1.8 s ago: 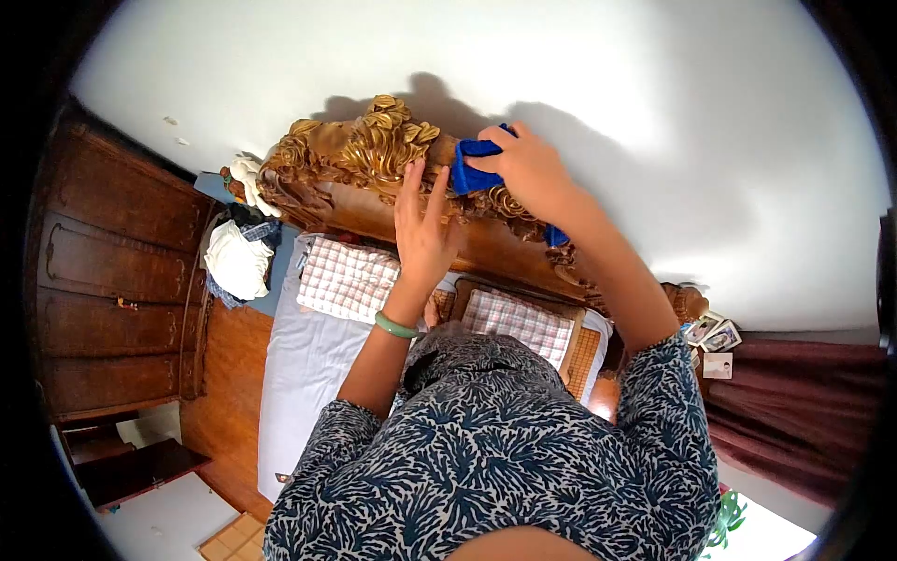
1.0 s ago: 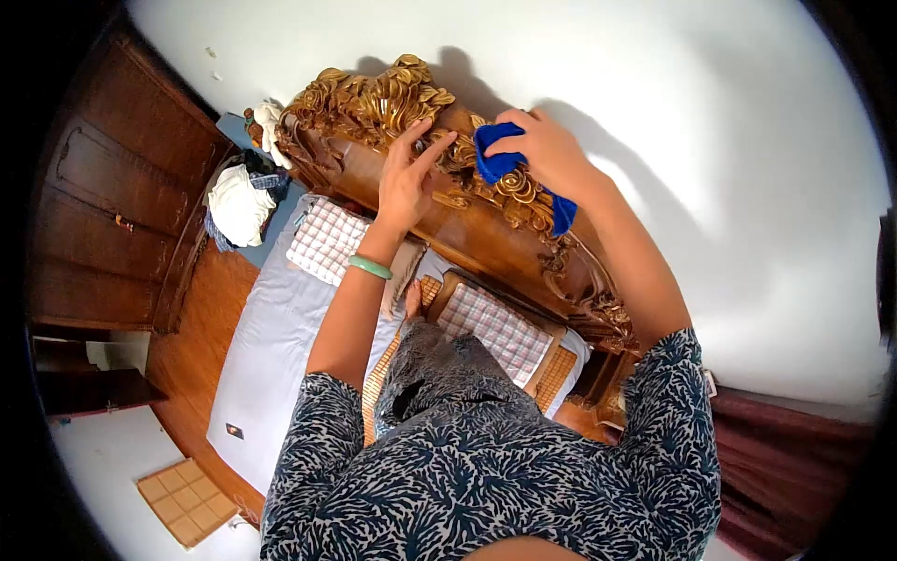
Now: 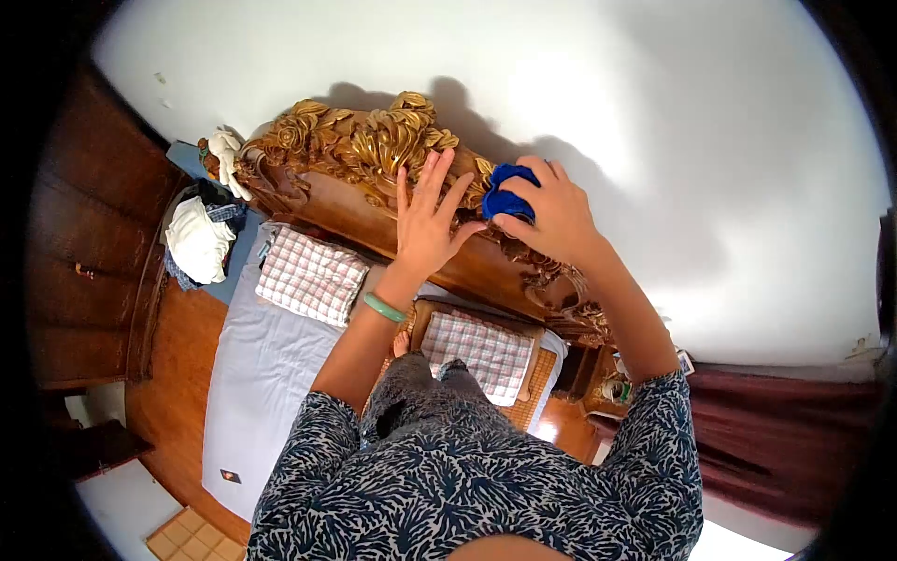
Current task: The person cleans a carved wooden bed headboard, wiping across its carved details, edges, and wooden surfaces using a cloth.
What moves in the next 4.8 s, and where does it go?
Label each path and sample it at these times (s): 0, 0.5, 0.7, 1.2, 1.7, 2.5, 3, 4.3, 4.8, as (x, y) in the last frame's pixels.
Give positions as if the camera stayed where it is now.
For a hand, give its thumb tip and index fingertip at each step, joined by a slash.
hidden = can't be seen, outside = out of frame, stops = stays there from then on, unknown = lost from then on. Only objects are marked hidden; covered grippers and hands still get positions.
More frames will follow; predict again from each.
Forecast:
blue cloth: (507, 196) (536, 194) (541, 183) (500, 189) (448, 167) (448, 156) (457, 156) (493, 164) (495, 146)
left hand: (482, 226)/(471, 175) (523, 233)/(502, 186) (527, 233)/(507, 186) (469, 213)/(449, 167) (408, 184)/(393, 140) (460, 201)/(413, 170) (450, 204)/(423, 172) (449, 198)/(441, 155) (459, 199)/(451, 155)
right hand: (502, 217)/(508, 196) (530, 206)/(532, 191) (538, 191)/(540, 176) (499, 206)/(492, 191) (443, 180)/(444, 160) (443, 166)/(445, 151) (455, 172)/(458, 153) (484, 174)/(485, 163) (478, 152)/(491, 145)

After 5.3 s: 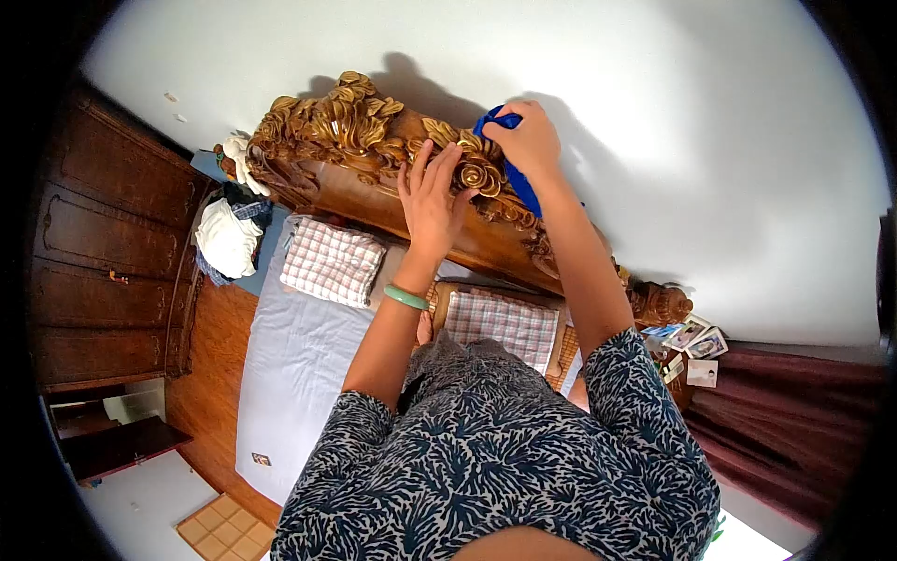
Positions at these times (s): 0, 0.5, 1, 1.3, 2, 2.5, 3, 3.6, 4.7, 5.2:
blue cloth: (505, 129) (474, 121) (538, 151) (495, 228) (459, 212) (474, 232) (536, 189) (530, 165) (556, 167) (544, 146)
left hand: (470, 188)/(458, 147) (473, 186)/(461, 146) (481, 200)/(460, 157) (514, 219)/(486, 175) (459, 187)/(442, 178) (465, 183)/(441, 172) (479, 198)/(471, 172) (478, 188)/(481, 158) (509, 192)/(511, 168) (504, 190)/(510, 165)
right hand: (482, 129)/(496, 121) (468, 130)/(473, 118) (518, 115)/(519, 122) (500, 198)/(500, 180) (478, 241)/(486, 226) (488, 244)/(490, 212) (523, 161)/(528, 142) (504, 149)/(503, 136) (525, 138)/(527, 143) (558, 170)/(533, 146)

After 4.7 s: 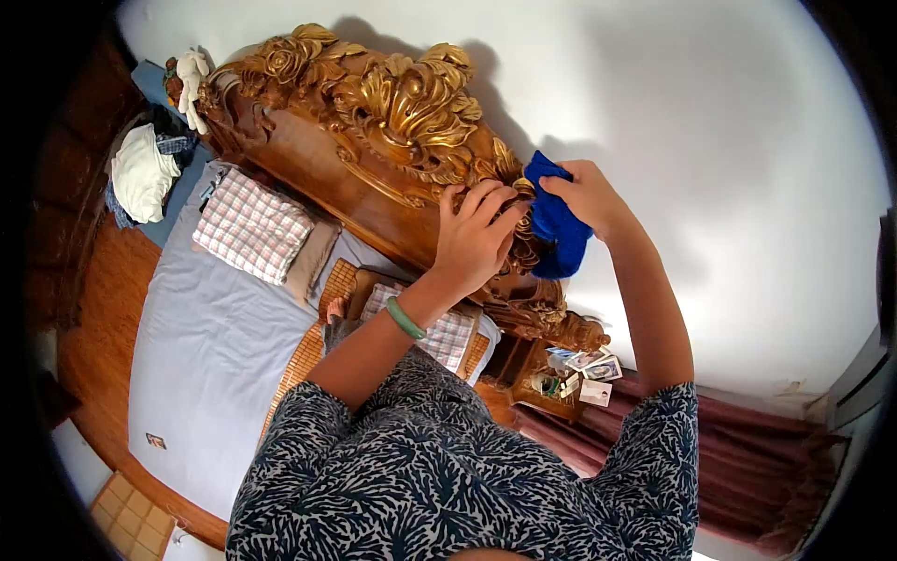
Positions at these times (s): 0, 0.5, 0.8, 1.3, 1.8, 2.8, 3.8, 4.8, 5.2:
blue cloth: (556, 217) (555, 197) (536, 186) (530, 174) (537, 218) (518, 203) (516, 185) (523, 193) (525, 188)
left hand: (508, 227)/(524, 209) (504, 223)/(523, 206) (498, 223)/(518, 204) (497, 221)/(516, 202) (490, 218)/(511, 197) (479, 214)/(498, 190) (491, 208)/(499, 170) (484, 199)/(490, 162) (480, 196)/(489, 160)
right hand: (540, 183)/(534, 185) (557, 221)/(546, 194) (549, 204)/(533, 185) (539, 197)/(528, 175) (530, 236)/(534, 207) (515, 207)/(521, 178) (514, 206)/(519, 182) (521, 172)/(514, 153) (523, 200)/(520, 180)

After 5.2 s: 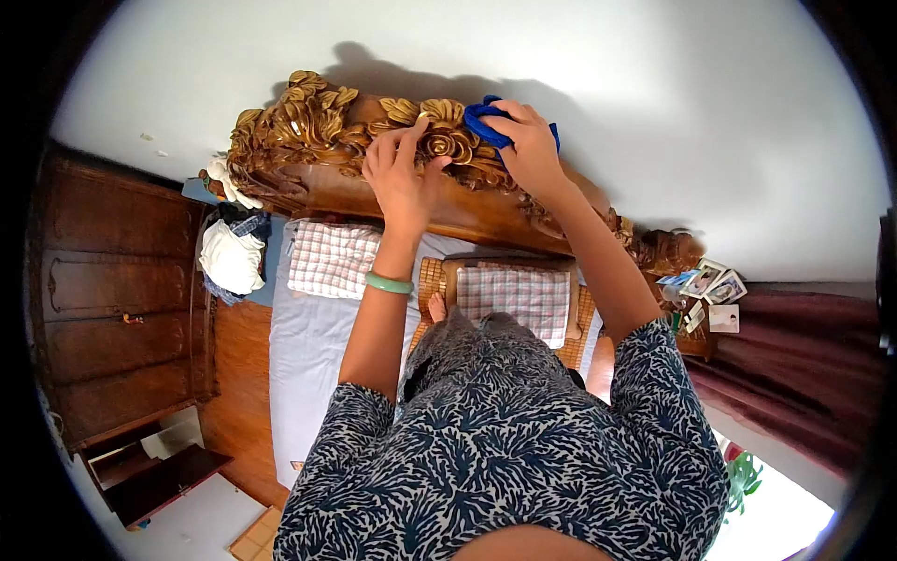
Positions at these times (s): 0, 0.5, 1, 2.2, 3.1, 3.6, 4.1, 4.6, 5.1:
blue cloth: (493, 125) (493, 123) (486, 117) (518, 196) (515, 241) (484, 157) (483, 146) (539, 160) (513, 157)
left hand: (445, 157)/(424, 120) (438, 154)/(417, 120) (434, 155)/(414, 119) (471, 184)/(452, 154) (493, 231)/(497, 230) (422, 112)/(418, 100) (425, 113)/(420, 93) (424, 111)/(424, 93) (407, 107)/(404, 91)
right hand: (500, 137)/(481, 120) (498, 140)/(483, 117) (492, 128)/(478, 110) (542, 159)/(507, 136) (502, 263)/(521, 207) (482, 179)/(487, 147) (478, 165)/(490, 138) (532, 168)/(546, 153) (492, 164)/(511, 147)

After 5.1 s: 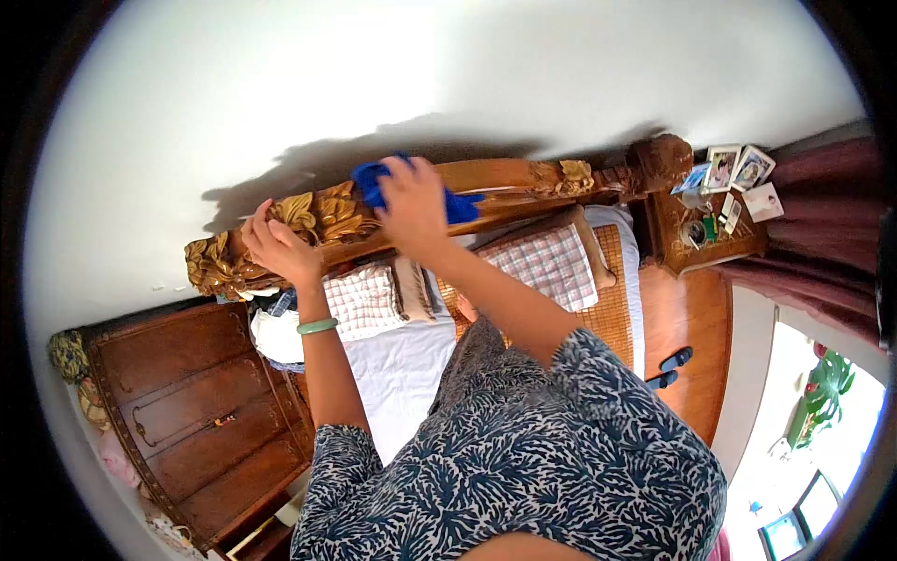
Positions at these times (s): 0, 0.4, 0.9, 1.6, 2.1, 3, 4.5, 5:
blue cloth: (392, 188) (461, 173) (467, 176) (526, 160) (536, 167) (534, 168) (397, 228) (416, 259)
left hand: (270, 220)/(267, 201) (255, 226)/(255, 206) (249, 227)/(249, 206) (236, 219)/(238, 197) (224, 219)/(222, 196) (228, 220)/(227, 198) (417, 244)/(420, 235) (445, 256)/(417, 238)
right hand: (377, 208)/(383, 182) (454, 193)/(458, 165) (455, 183)/(466, 163) (521, 157)/(525, 143) (521, 163)/(524, 146) (526, 160)/(524, 144) (414, 228)/(385, 226) (425, 277)/(387, 268)

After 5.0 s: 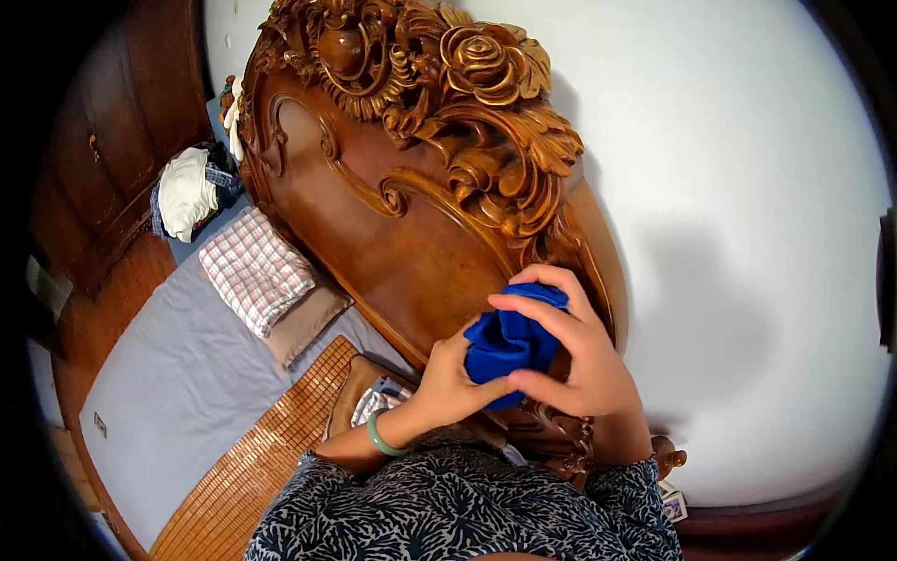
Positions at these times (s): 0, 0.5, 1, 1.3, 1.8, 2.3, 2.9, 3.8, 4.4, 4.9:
blue cloth: (510, 342) (490, 344) (498, 356) (475, 352) (376, 232) (397, 240) (387, 238) (385, 224) (406, 246) (389, 265)
left hand: (521, 377)/(510, 325) (479, 361)/(494, 283) (510, 378)/(513, 283) (500, 361)/(506, 273) (430, 194)/(419, 181) (444, 190)/(438, 178) (451, 190)/(443, 184) (441, 198)/(441, 192) (416, 210)/(411, 206) (410, 228)/(402, 225)
right hand: (515, 373)/(503, 306) (530, 324)/(535, 284) (528, 334)/(517, 308) (504, 297)/(510, 277) (548, 239)/(552, 206) (550, 238)/(555, 203) (515, 141)/(520, 86) (503, 156)/(516, 93) stops

